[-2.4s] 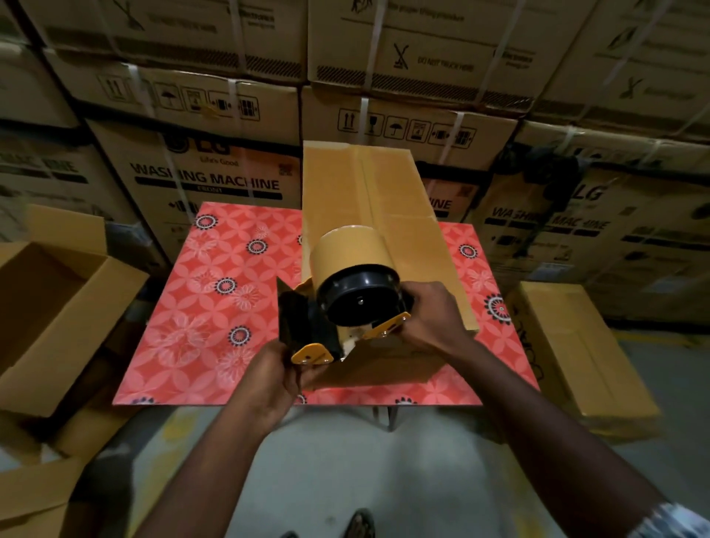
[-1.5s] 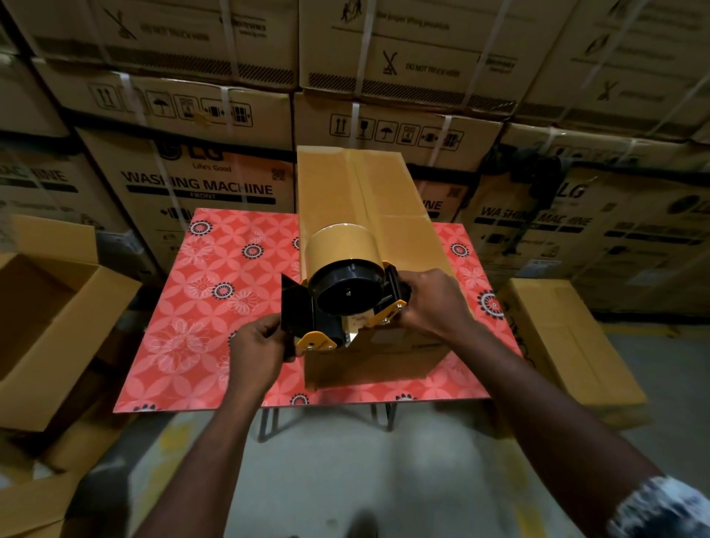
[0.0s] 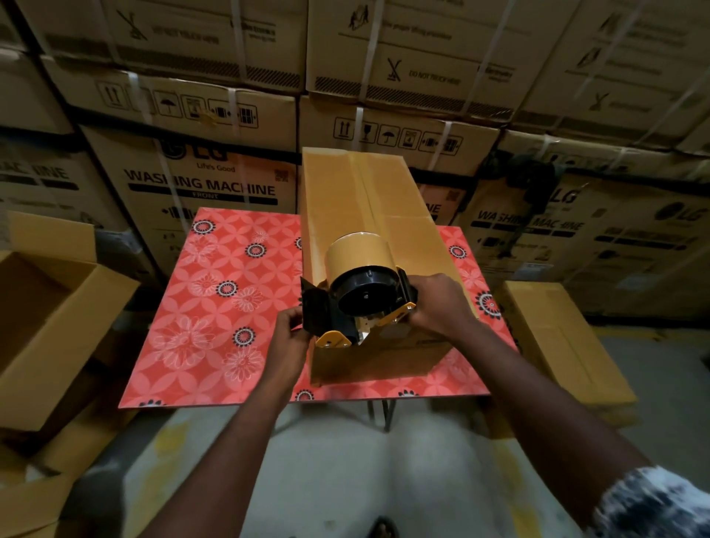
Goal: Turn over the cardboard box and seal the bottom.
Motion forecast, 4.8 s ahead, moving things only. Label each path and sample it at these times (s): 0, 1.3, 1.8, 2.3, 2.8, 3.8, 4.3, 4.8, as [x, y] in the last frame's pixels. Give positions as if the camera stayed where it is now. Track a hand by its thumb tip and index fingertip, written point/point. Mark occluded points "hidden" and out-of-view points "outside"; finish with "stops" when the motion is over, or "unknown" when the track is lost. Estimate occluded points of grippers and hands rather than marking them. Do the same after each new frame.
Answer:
black and yellow tape dispenser: [359, 293] [420, 294] [468, 294] [461, 292] [494, 293] [489, 301] [474, 335] [486, 330]
left hand: [313, 320]/[309, 308] [390, 355]/[376, 313] [404, 350]/[386, 309] [446, 357]/[424, 320] [471, 351]/[466, 305] [476, 335]/[463, 305] stops
right hand: [398, 304]/[404, 299] [454, 315]/[470, 313] [497, 312]/[502, 310] [492, 313]/[493, 307] [523, 312]/[535, 309] [528, 320]/[528, 313] [515, 349]/[521, 350] [464, 340]/[458, 356]

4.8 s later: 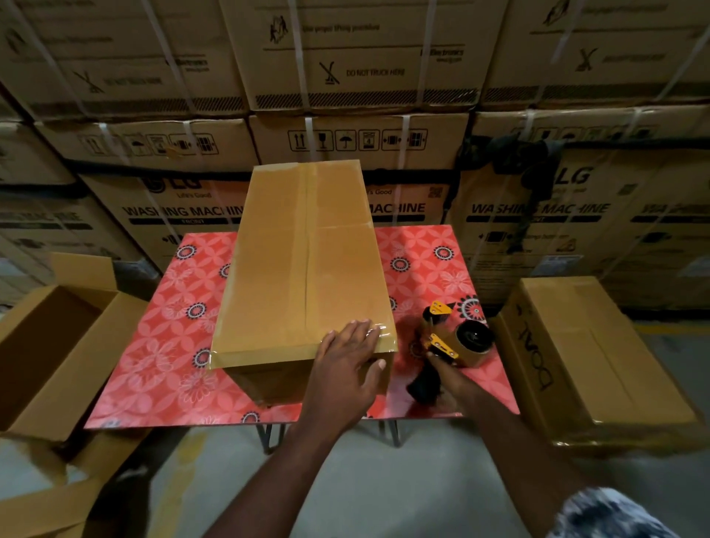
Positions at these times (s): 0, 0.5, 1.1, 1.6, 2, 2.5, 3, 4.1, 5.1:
left hand: [381, 359]/[380, 324] [381, 356]/[379, 322] [373, 336]/[372, 318] [373, 342]/[379, 324] [367, 359]/[378, 325] [350, 355]/[360, 325] [327, 354]/[334, 327] [282, 353]/[292, 327] [239, 356]/[243, 324]
right hand: [425, 355]/[421, 374] [397, 335]/[377, 342] [405, 339]/[406, 315] [395, 338]/[387, 315] [387, 349]/[386, 316] [382, 345]/[375, 316] [356, 348]/[347, 324] [312, 347]/[304, 326] [274, 352]/[268, 331]

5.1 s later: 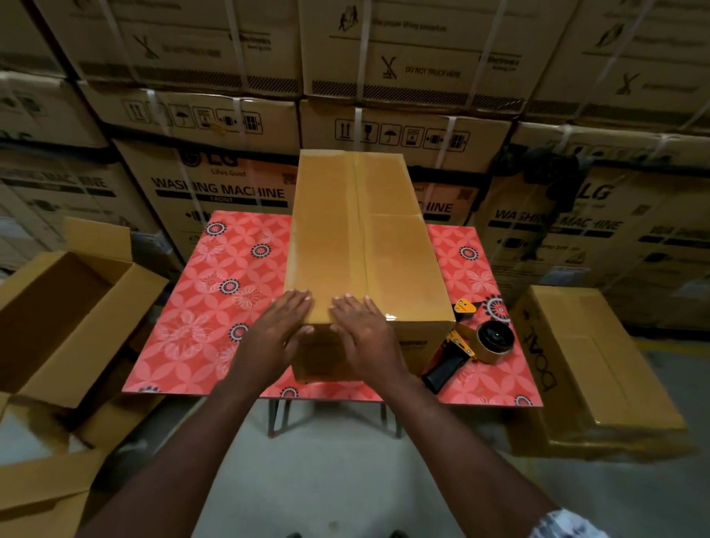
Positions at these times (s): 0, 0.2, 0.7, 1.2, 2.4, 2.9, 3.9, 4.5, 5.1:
long brown cardboard box: [364, 255] [364, 255] [364, 255] [364, 255] [364, 255] [364, 257] [330, 264] [320, 238] [320, 229]
left hand: [308, 326]/[310, 297] [305, 330]/[302, 290] [291, 329]/[272, 300] [323, 354]/[299, 318] [274, 299]/[275, 289] [289, 289]/[290, 281] [345, 332]/[326, 293] [340, 288]/[343, 268] [224, 229]/[224, 224]
right hand: [338, 327]/[333, 306] [334, 326]/[322, 300] [297, 323]/[294, 304] [281, 322]/[291, 307] [302, 332]/[294, 305] [418, 304]/[449, 290] [365, 336]/[368, 308] [415, 296]/[418, 271] [385, 270]/[402, 258]

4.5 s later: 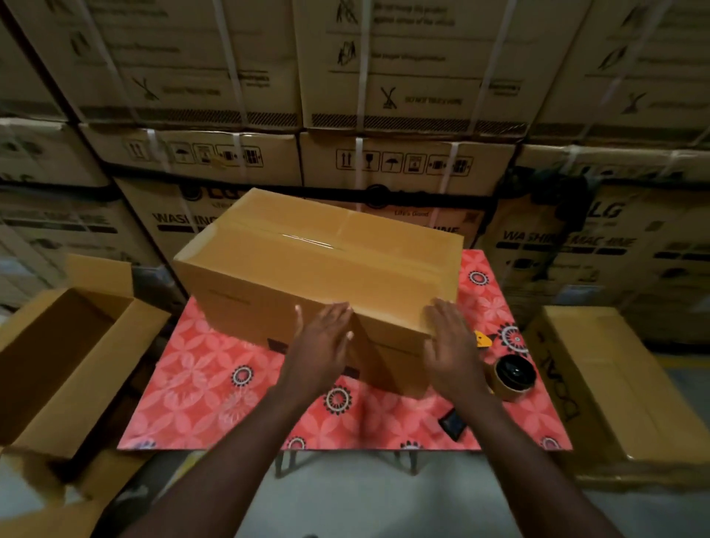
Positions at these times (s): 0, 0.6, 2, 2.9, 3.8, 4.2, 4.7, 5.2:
long brown cardboard box: [325, 277] [326, 267] [334, 269] [353, 296] [364, 294] stops
black and yellow tape dispenser: [499, 375] [499, 375] [499, 375] [499, 375] [499, 375] [499, 375] [498, 370] [492, 249]
left hand: [348, 334]/[350, 310] [225, 272]/[225, 265] [238, 300]/[231, 283] [278, 347]/[247, 333] [311, 361]/[276, 358] [315, 363]/[277, 359] [314, 366]/[278, 358] [300, 327]/[301, 317]
right hand: [428, 339]/[431, 309] [395, 311]/[412, 295] [243, 347]/[279, 310] [382, 387]/[379, 346] [436, 373]/[418, 335] [463, 425]/[474, 430] [463, 365]/[462, 374] [448, 303]/[453, 302]

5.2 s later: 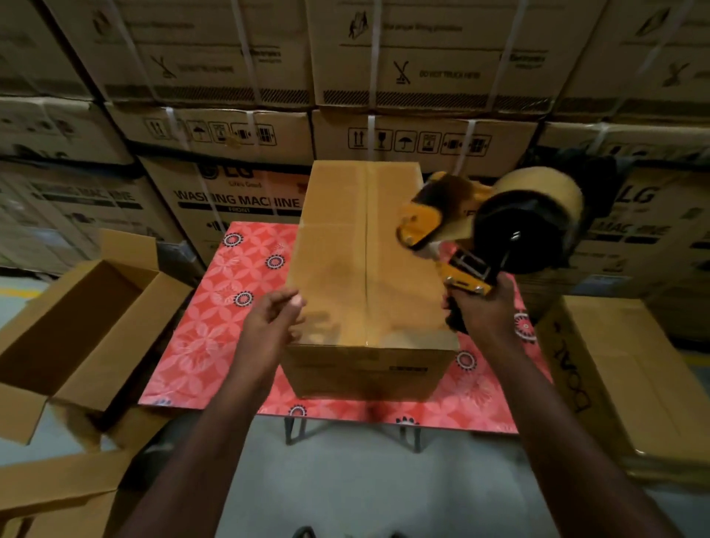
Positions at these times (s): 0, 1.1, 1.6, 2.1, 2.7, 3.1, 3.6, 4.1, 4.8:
black and yellow tape dispenser: [494, 231] [314, 315] [304, 308] [308, 313] [306, 314] [306, 317] [362, 321] [384, 323] [433, 321]
left hand: [295, 301]/[297, 291] [259, 337]/[275, 345] [253, 341]/[262, 342] [278, 377]/[282, 375] [266, 326]/[282, 320] [268, 323]/[282, 321] [275, 334]/[282, 320] [317, 372]/[314, 332] [374, 373]/[379, 336]
right hand: [444, 283]/[447, 282] [336, 346]/[355, 340] [341, 328]/[353, 322] [346, 331]/[360, 331] [348, 331]/[362, 332] [347, 333]/[359, 330] [398, 346]/[411, 343] [430, 345]/[446, 345] [460, 350]/[468, 348]

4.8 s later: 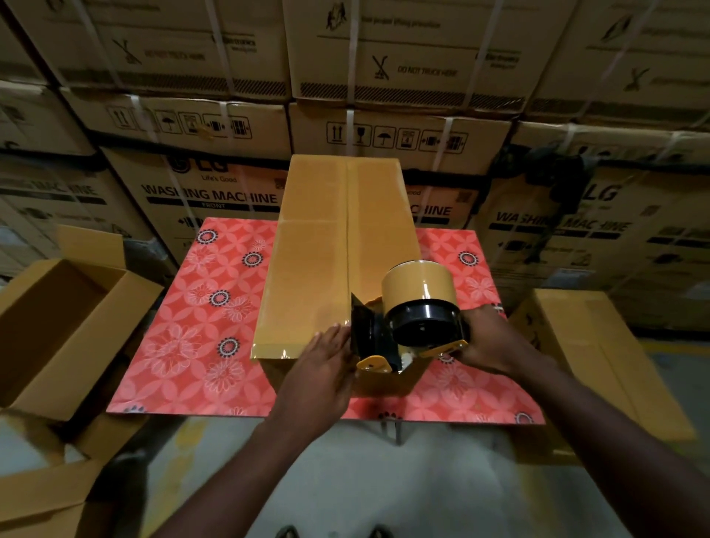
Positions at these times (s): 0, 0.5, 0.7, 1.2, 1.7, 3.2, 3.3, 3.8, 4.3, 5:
black and yellow tape dispenser: [414, 317] [457, 322] [455, 319] [465, 319] [479, 327] [498, 364] stops
left hand: [356, 371]/[360, 333] [360, 364]/[354, 330] [402, 378]/[396, 355] [405, 373]/[403, 343] [406, 367]/[402, 336] [407, 366]/[401, 336] [407, 365]/[402, 336] [420, 346]/[416, 326] [410, 356]/[416, 329] [396, 346]/[392, 322]
right hand: [440, 345]/[448, 343] [480, 349]/[492, 345] [481, 347]/[497, 344] [493, 344]/[501, 341] [511, 357]/[518, 350] [430, 352]/[433, 323] [432, 352]/[435, 322] [432, 340]/[424, 319] [429, 351]/[425, 323] [411, 350]/[412, 320]

